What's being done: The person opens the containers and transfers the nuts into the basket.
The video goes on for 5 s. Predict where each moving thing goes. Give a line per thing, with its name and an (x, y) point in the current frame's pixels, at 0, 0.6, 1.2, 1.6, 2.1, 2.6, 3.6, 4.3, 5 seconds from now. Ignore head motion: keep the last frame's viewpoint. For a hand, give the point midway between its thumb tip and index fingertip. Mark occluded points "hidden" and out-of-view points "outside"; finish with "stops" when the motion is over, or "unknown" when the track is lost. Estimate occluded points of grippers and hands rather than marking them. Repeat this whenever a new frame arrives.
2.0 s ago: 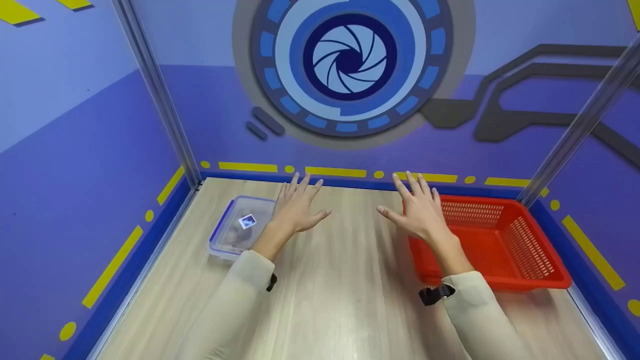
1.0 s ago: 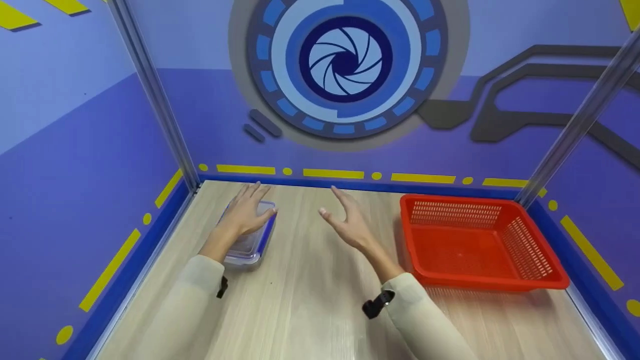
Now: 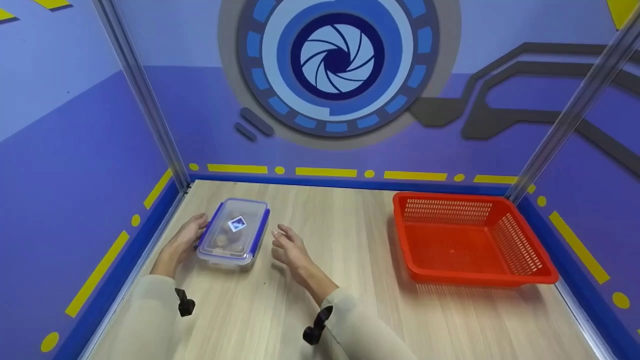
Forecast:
clear plastic container with blue latches: (233, 239) (233, 239) (236, 237) (246, 230) (277, 223) (314, 227) (331, 239) stops
clear lid with blue rim and diamond sticker: (235, 228) (235, 228) (237, 227) (248, 220) (278, 213) (315, 218) (332, 231) stops
left hand: (211, 219) (216, 229) (219, 230) (229, 224) (258, 216) (294, 221) (314, 233) (312, 234) (312, 228)
right hand: (282, 232) (270, 244) (261, 245) (275, 237) (308, 230) (345, 236) (362, 249) (361, 249) (363, 236)

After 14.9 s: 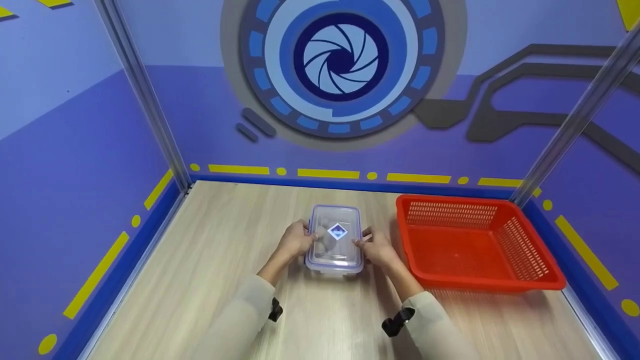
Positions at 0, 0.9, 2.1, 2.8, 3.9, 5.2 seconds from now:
clear lid with blue rim and diamond sticker: (335, 236) (336, 234) (305, 210) (287, 205) (270, 225) (256, 228)
left hand: (319, 236) (319, 231) (282, 206) (259, 198) (247, 220) (237, 227)
right hand: (362, 242) (364, 244) (336, 223) (320, 219) (303, 230) (286, 239)

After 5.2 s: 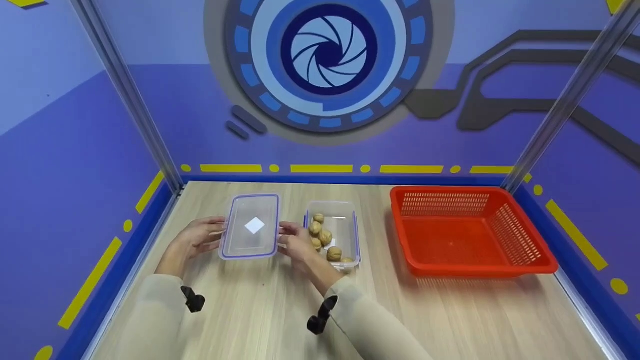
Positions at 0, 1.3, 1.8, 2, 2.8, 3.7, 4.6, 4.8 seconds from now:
clear lid with blue rim and diamond sticker: (251, 227) (249, 241) stops
left hand: (231, 226) (229, 242) (229, 242) (230, 243) (270, 216) (303, 222) (312, 224) (311, 224)
right hand: (283, 236) (279, 255) (276, 253) (275, 254) (304, 236) (335, 238) (331, 250) (332, 250)

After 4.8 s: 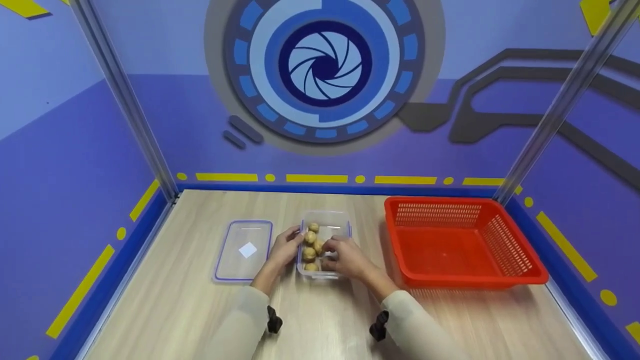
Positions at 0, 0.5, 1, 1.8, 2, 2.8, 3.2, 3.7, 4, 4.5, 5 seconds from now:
walnut: (329, 260) (330, 259) (331, 258) (330, 258) (330, 256) (330, 255) (329, 255) (328, 251) (332, 245) (374, 232) (405, 222)
right hand: (326, 260) (326, 261) (327, 262) (327, 261) (327, 261) (327, 260) (326, 260) (327, 256) (334, 248) (374, 234) (408, 224)

